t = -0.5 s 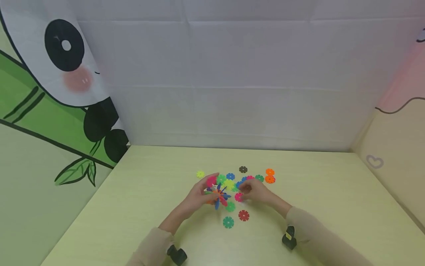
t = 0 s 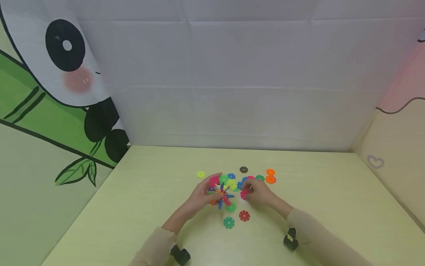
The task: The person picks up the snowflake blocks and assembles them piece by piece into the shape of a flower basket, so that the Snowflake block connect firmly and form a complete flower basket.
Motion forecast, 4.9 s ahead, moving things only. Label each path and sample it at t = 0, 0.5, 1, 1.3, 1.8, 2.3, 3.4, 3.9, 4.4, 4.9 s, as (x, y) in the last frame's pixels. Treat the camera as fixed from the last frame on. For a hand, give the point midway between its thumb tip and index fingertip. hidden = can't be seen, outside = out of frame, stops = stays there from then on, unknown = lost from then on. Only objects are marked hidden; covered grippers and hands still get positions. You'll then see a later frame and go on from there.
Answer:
multicolored snowflake block assembly: (222, 191) (227, 189) (228, 190) (228, 190) (231, 191) (229, 198) (219, 195) (224, 194) (225, 192) (229, 191)
yellow snowflake block: (232, 184) (236, 180) (236, 181) (237, 180) (238, 180) (231, 188) (221, 184) (225, 182) (224, 182) (227, 180)
pink snowflake block: (245, 194) (243, 192) (243, 190) (243, 191) (243, 189) (240, 195) (230, 189) (235, 186) (234, 186) (236, 182)
white snowflake block: (243, 199) (243, 199) (243, 199) (243, 199) (243, 199) hidden (246, 200) (242, 194) (241, 192) (243, 189)
left hand: (217, 182) (221, 180) (221, 180) (222, 180) (226, 183) (226, 189) (215, 185) (219, 184) (221, 182) (225, 182)

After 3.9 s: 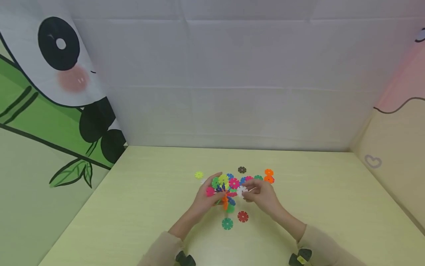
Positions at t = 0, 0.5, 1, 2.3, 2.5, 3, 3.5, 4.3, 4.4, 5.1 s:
multicolored snowflake block assembly: (223, 191) (224, 190) (228, 189) (218, 192) (222, 191) (227, 191) (227, 192) (234, 194) (233, 196) (221, 202)
yellow snowflake block: (224, 180) (223, 180) (226, 178) (210, 184) (214, 183) (219, 184) (217, 184) (223, 189) (222, 193) (209, 199)
pink snowflake block: (234, 183) (234, 183) (236, 179) (219, 179) (222, 178) (227, 179) (225, 179) (228, 181) (227, 185) (213, 190)
white snowflake block: (242, 191) (240, 189) (242, 186) (232, 181) (231, 180) (236, 180) (233, 180) (237, 181) (234, 182) (222, 188)
red snowflake block: (243, 216) (243, 216) (243, 216) (245, 210) (244, 194) (245, 188) (242, 186) (245, 186) (243, 187) (231, 191)
left hand: (218, 182) (220, 180) (224, 180) (214, 182) (218, 181) (223, 182) (222, 181) (227, 183) (226, 185) (216, 191)
right hand: (236, 190) (234, 189) (237, 186) (238, 207) (239, 193) (240, 187) (236, 185) (238, 183) (238, 184) (262, 177)

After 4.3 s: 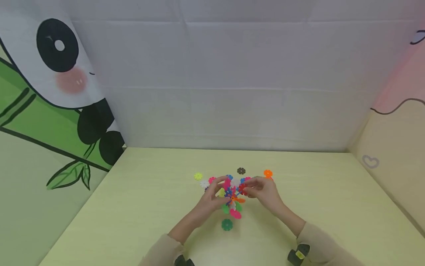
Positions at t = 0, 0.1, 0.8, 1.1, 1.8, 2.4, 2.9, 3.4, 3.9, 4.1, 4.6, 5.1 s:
multicolored snowflake block assembly: (232, 197) (231, 200) (219, 205) (221, 204) (228, 195) (229, 196) (232, 194) (234, 196) (227, 201) (225, 200) (226, 199) (230, 196)
yellow snowflake block: (221, 193) (220, 196) (207, 202) (208, 201) (215, 196) (217, 198) (219, 198) (225, 207) (218, 213) (216, 214) (218, 212) (221, 208)
pink snowflake block: (226, 185) (225, 188) (211, 193) (213, 192) (218, 185) (219, 187) (221, 186) (222, 191) (212, 196) (211, 197) (212, 196) (214, 194)
white snowflake block: (235, 184) (233, 186) (220, 191) (221, 190) (227, 181) (227, 181) (228, 179) (228, 183) (218, 188) (216, 188) (217, 188) (219, 184)
red snowflake block: (243, 189) (241, 191) (229, 194) (231, 193) (237, 182) (237, 183) (238, 180) (238, 182) (227, 184) (225, 185) (226, 185) (228, 181)
orange snowflake block: hidden hidden (268, 180) (269, 177) (248, 191) (246, 192) (245, 189) (246, 189) (237, 189) (235, 190) (236, 189) (238, 184)
pink snowflake block: hidden hidden hidden (268, 179) (268, 179) (268, 179) (268, 179) (268, 179) (268, 179) (268, 178) (270, 179) (254, 183)
left hand: (225, 186) (224, 188) (214, 194) (216, 193) (221, 185) (223, 187) (226, 186) (227, 184) (221, 189) (219, 189) (220, 188) (222, 185)
right hand: (237, 187) (236, 188) (261, 180) (262, 179) (239, 190) (238, 189) (238, 187) (239, 186) (257, 172) (261, 177) (262, 180) (249, 182)

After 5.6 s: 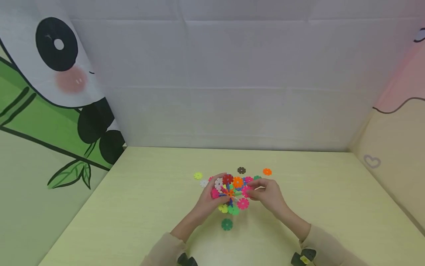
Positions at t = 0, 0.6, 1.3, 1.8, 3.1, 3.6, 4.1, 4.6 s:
yellow snowflake block: (223, 208) (225, 209) (227, 210) (227, 211) (229, 210) (231, 203) (224, 212) (222, 207)
red snowflake block: (228, 179) (228, 180) (228, 180) (230, 180) (233, 182) (233, 179) (233, 189) (233, 198)
orange snowflake block: (238, 183) (238, 182) (238, 181) (239, 182) (243, 183) (243, 179) (239, 192) (241, 196)
left hand: (222, 184) (223, 184) (226, 185) (227, 185) (226, 185) (224, 183) (222, 193) (224, 191)
right hand: (241, 189) (239, 187) (238, 187) (239, 187) (237, 185) (238, 181) (234, 188) (231, 195)

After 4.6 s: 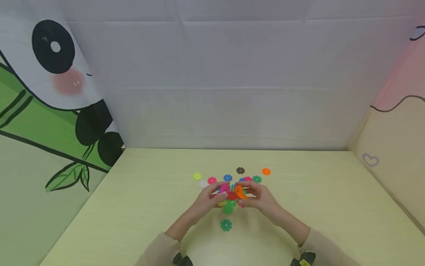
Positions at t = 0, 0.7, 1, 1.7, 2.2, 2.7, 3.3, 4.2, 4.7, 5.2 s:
multicolored snowflake block assembly: (232, 197) (231, 192) (229, 194) (226, 194) (222, 196) (228, 197) (226, 195) (225, 199) (220, 189) (218, 189)
white snowflake block: hidden (223, 194) (221, 197) hidden hidden (213, 200) (210, 196) (209, 189) (208, 185) (207, 186)
red snowflake block: (232, 195) (233, 203) (231, 209) (226, 209) (222, 210) (222, 207) (215, 204) (214, 209) hidden hidden
orange snowflake block: (240, 193) (243, 204) (241, 206) (236, 204) (233, 207) (234, 209) (227, 209) (226, 214) (218, 203) (217, 203)
orange snowflake block: (266, 171) (266, 171) (266, 171) (266, 171) (266, 171) (266, 174) (238, 175) (237, 183) stops
left hand: (223, 188) (222, 187) (222, 187) (220, 187) (218, 188) (218, 182) (216, 180) (218, 186) (213, 176) (214, 179)
right hand: (231, 192) (233, 192) (232, 193) (238, 188) (260, 170) (259, 173) (231, 173) (230, 181) stops

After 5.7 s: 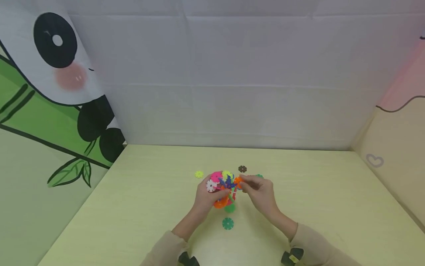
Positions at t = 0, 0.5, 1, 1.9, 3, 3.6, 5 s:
white snowflake block: (211, 185) (212, 186) (205, 184) (208, 178) (213, 180) (220, 200) (215, 196)
red snowflake block: hidden hidden hidden (213, 200) hidden (229, 207) (223, 202)
orange snowflake block: (221, 203) (222, 204) (215, 203) (223, 196) (225, 196) (239, 202) (233, 198)
orange snowflake block: (238, 183) (240, 182) (235, 182) (236, 170) (239, 170) (235, 173) (227, 168)
green snowflake block: (260, 177) (259, 177) (258, 177) (246, 180) (244, 180) (244, 178) (237, 173)
left hand: (220, 180) (218, 178) (211, 177) (213, 169) (217, 170) (220, 175) (215, 173)
right hand: (233, 181) (234, 178) (253, 173) (240, 178) (238, 179) (240, 177) (247, 180)

